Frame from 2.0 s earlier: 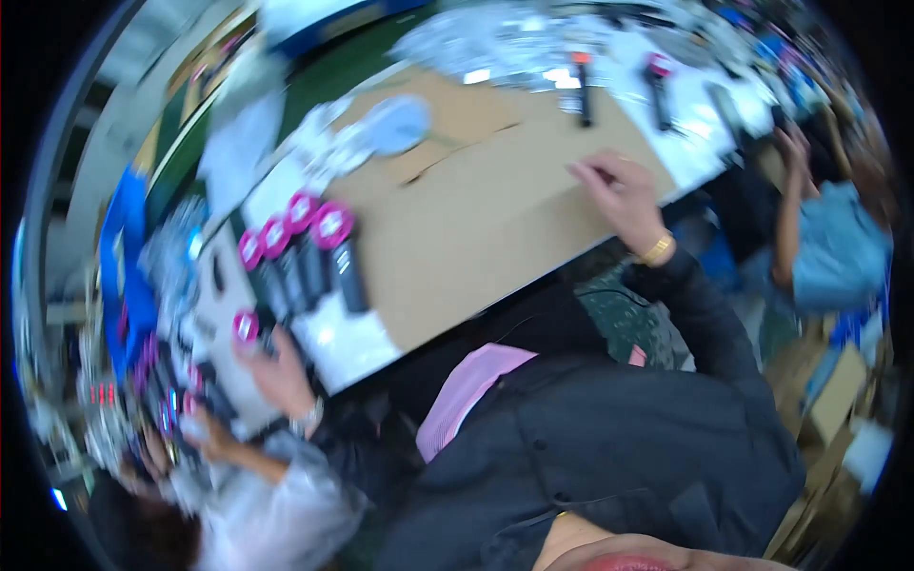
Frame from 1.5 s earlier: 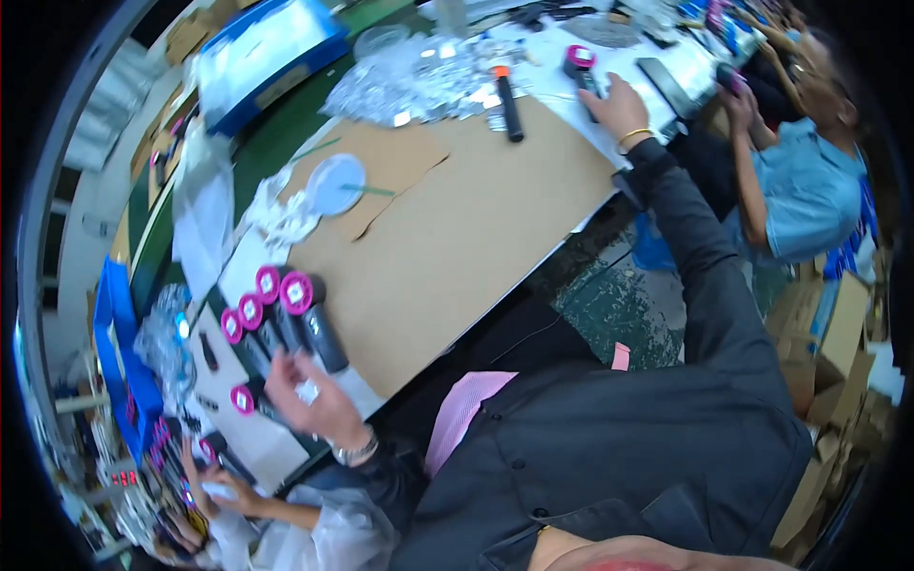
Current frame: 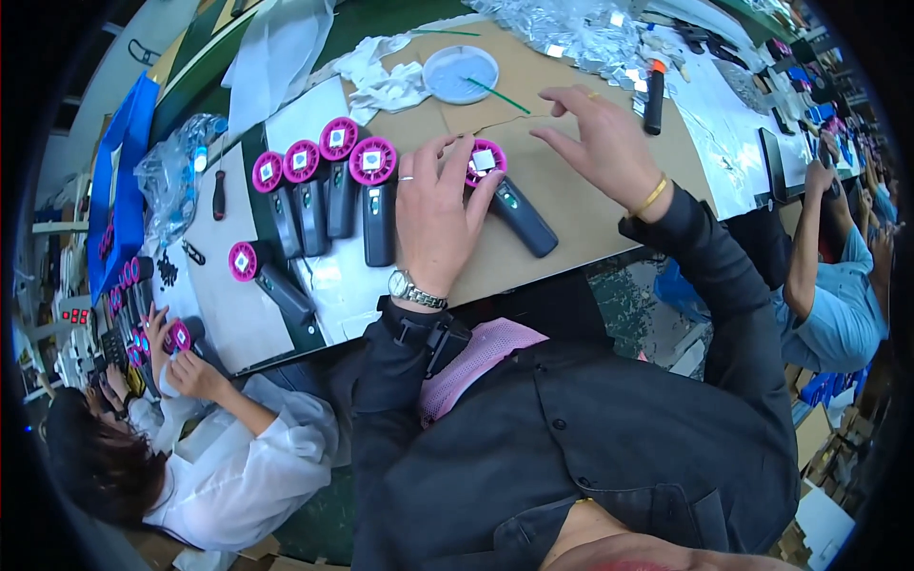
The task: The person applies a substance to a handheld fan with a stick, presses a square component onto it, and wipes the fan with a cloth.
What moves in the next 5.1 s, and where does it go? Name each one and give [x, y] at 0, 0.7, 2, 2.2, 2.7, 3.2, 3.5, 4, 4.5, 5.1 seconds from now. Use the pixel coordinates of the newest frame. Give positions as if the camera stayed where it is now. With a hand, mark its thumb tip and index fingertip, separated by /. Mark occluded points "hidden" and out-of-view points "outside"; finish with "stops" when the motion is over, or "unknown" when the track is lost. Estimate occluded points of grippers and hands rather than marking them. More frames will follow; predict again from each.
thin green stick: [498, 96] [496, 77] [487, 76] [512, 75] [524, 57] [543, 146] [534, 165] [525, 176] [531, 168] [532, 184]
left hand: [493, 177]/[474, 146] [492, 170]/[493, 151] [483, 200]/[497, 172] [479, 199]/[495, 171] [480, 198]/[487, 174] [480, 200]/[484, 179] [479, 198]/[483, 179] [479, 197]/[481, 179] [477, 197]/[481, 180] [478, 193]/[472, 181]
right hand: [542, 132]/[548, 89] [510, 90]/[516, 79] [507, 74]/[508, 84] [527, 72]/[528, 80] [563, 61]/[553, 70] [579, 153]/[576, 152] [563, 181]/[563, 167] [571, 205]/[548, 184] [570, 192]/[561, 173] [576, 206]/[564, 189]

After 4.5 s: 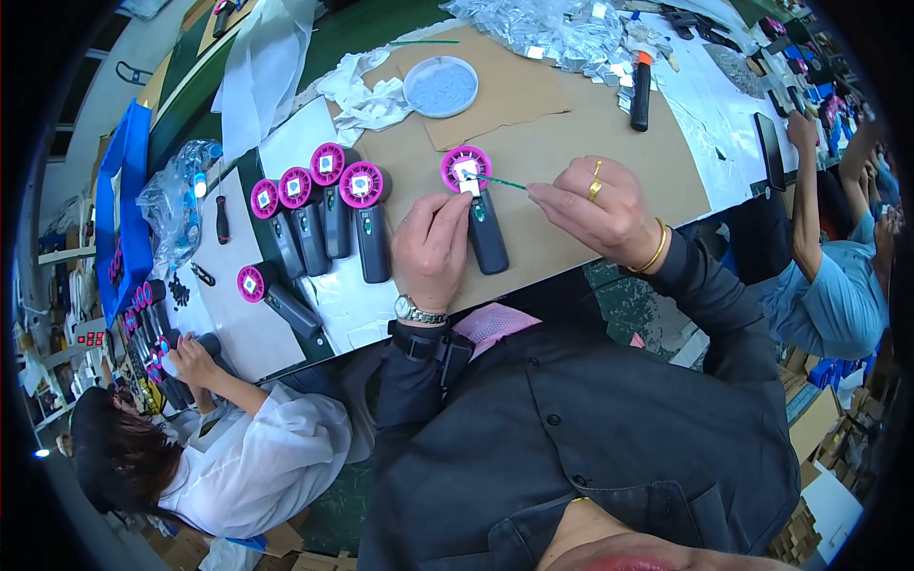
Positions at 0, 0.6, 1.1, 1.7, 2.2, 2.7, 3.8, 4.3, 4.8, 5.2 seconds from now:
thin green stick: [510, 184] [513, 198] [520, 198] [494, 139] [476, 103] stops
left hand: [464, 210]/[466, 195] [464, 206]/[457, 196] [462, 206]/[455, 197] [463, 207]/[458, 199] [448, 207]/[426, 185] [441, 206]/[425, 184] [478, 201]/[424, 145] stops
right hand: [551, 203]/[539, 187] [559, 215]/[544, 201] [565, 213]/[552, 203] [499, 100]/[500, 93] [629, 85]/[631, 81] [630, 86]/[632, 83] [468, 157]/[467, 146] [465, 163]/[469, 155] [465, 166]/[470, 152] [485, 199]/[486, 177]

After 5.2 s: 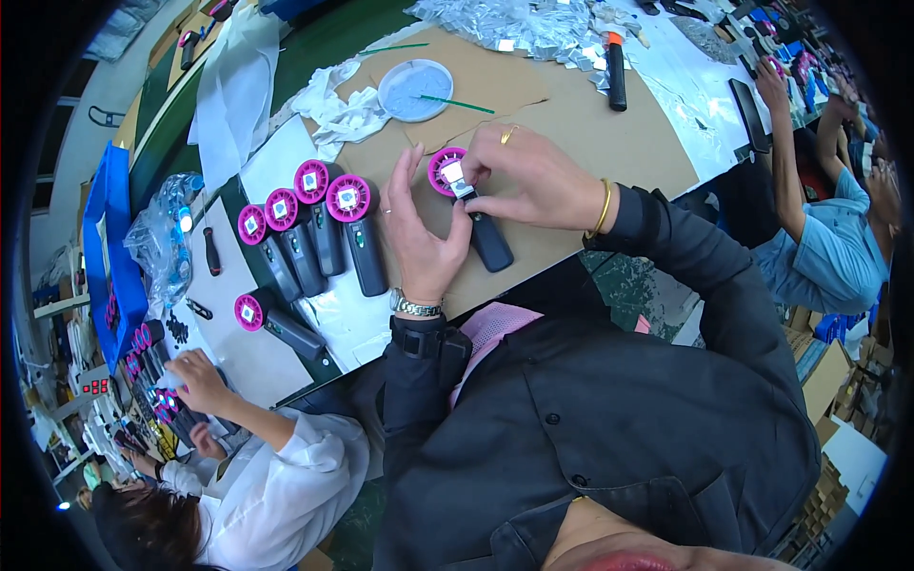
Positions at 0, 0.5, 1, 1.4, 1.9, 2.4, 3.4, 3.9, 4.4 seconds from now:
black handheld fan with pink head: [474, 214] [473, 213] [470, 216] [474, 213] [476, 214] [495, 231] [472, 216] stops
thin green stick: [457, 103] [457, 103] [457, 103] [457, 103] [457, 103] [457, 103] [457, 103] [436, 95] [432, 96]
left hand: [461, 201]/[408, 150] [461, 198]/[411, 151] [458, 200]/[409, 157] [461, 198]/[413, 157] [470, 196]/[418, 151] [501, 226]/[440, 163] [467, 197]/[415, 144] stops
right hand: [475, 198]/[473, 176] [467, 181]/[457, 166] [457, 177]/[451, 161] [463, 184]/[460, 167] [470, 188]/[452, 164] [484, 208]/[478, 141] [468, 118]/[471, 86] [453, 89]/[460, 86] [443, 92]/[454, 98]

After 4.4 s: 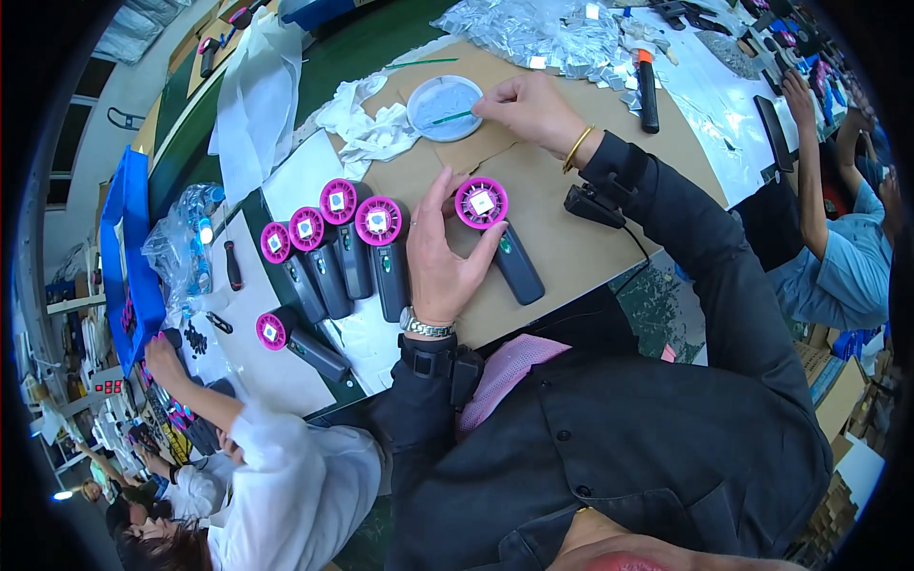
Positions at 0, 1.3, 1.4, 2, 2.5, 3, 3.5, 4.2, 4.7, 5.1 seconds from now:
thin green stick: [463, 114] [494, 96] [486, 107] [499, 87] [496, 89] [509, 95] [534, 167] [534, 189] [534, 213] [540, 210]
right hand: [474, 110]/[485, 117] [503, 91]/[506, 91] [501, 96]/[507, 96] [522, 83]/[514, 88] [518, 86]/[513, 91] [553, 91]/[540, 99] [575, 157]/[563, 164] [567, 190]/[558, 182] [587, 231]/[560, 215] [580, 224]/[570, 211]

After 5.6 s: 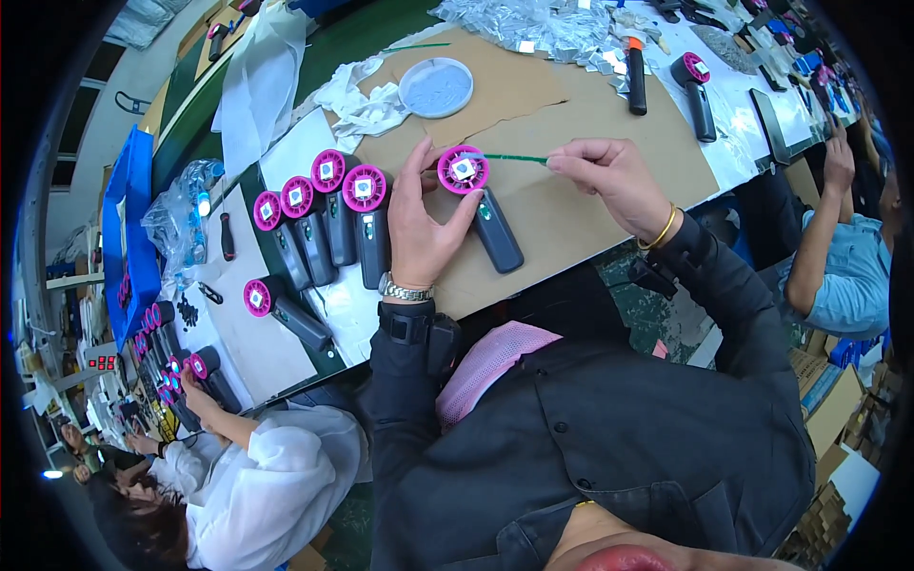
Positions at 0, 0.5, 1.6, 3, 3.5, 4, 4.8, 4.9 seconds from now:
black handheld fan with pink head: [484, 210] [483, 211] [393, 235] [280, 349] stops
black handheld fan with pink head: [697, 94] [697, 94] [697, 94] [691, 89] [544, 173] [492, 198] stops
thin green stick: [520, 157] [480, 87] hidden [477, 102] [477, 102] [477, 102] [469, 89] [468, 91]
left hand: [477, 196]/[427, 139] [471, 193]/[416, 139] [440, 242]/[349, 207] [331, 280]/[287, 266] [477, 206]/[460, 171] [471, 181]/[456, 158] [482, 195]/[480, 178] [483, 195]/[479, 178]
right hand: [555, 162]/[547, 163] [502, 92]/[498, 80] [557, 196]/[563, 201] [678, 99]/[703, 80] [551, 202]/[560, 131] [517, 182]/[514, 126] [486, 83]/[495, 82] [483, 84]/[493, 84]

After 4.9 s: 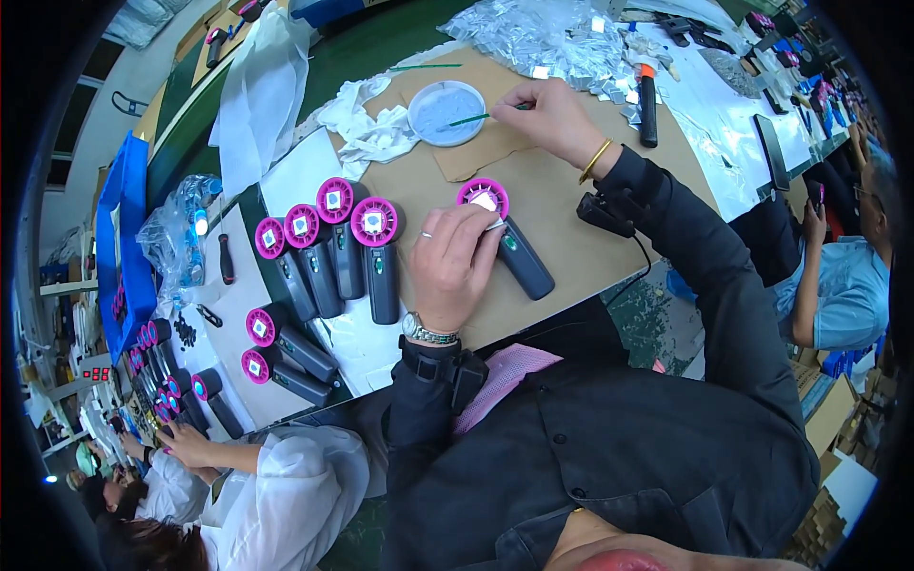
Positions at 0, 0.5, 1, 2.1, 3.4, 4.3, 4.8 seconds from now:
thin green stick: [478, 117] [467, 122] [479, 94] [533, 126] [528, 215] [540, 202] [536, 221]
left hand: [495, 231]/[493, 215] [493, 232]/[493, 217] [489, 228]/[489, 212] [497, 231]/[488, 222] [486, 231]/[487, 223] [481, 231]/[482, 225] [477, 226]/[473, 220]
right hand: [494, 111]/[503, 110] [480, 116]/[490, 123] [501, 89]/[502, 100] [581, 124]/[569, 133] [580, 236]/[557, 217] [578, 215]/[570, 202] [578, 228]/[569, 219]

